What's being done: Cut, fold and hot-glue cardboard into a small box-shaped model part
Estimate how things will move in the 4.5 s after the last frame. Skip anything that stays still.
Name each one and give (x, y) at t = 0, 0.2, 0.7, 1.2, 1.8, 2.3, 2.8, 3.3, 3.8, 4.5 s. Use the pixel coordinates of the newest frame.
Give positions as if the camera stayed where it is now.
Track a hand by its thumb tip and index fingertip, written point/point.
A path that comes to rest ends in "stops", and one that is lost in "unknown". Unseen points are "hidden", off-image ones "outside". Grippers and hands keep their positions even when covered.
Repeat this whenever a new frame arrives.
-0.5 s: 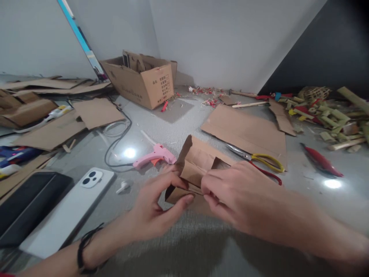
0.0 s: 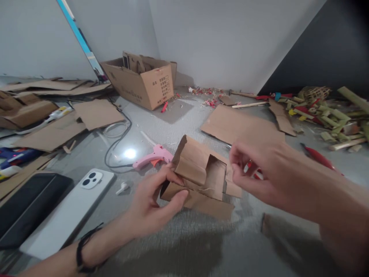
small folded cardboard box model: (202, 178) (204, 179) (208, 186) (207, 183) (225, 188) (229, 197) (228, 200) (225, 203) (238, 225) (241, 226)
pink hot glue gun: (158, 155) (158, 155) (158, 155) (158, 155) (158, 155) (158, 155) (158, 155) (163, 153) (174, 146) (181, 153)
left hand: (183, 190)/(179, 191) (181, 187)/(181, 190) (178, 184)/(179, 195) (181, 184)/(181, 197) (192, 194)/(193, 202) (180, 182)/(186, 184) unknown
right hand: (239, 164)/(244, 167) (253, 146)/(267, 157) (213, 184)/(217, 185) (195, 187)/(199, 190) (314, 113)/(288, 104) (244, 202)/(233, 192) (228, 188)/(199, 178) (215, 186)/(206, 171) (225, 209)/(226, 179) (225, 212)/(224, 185)

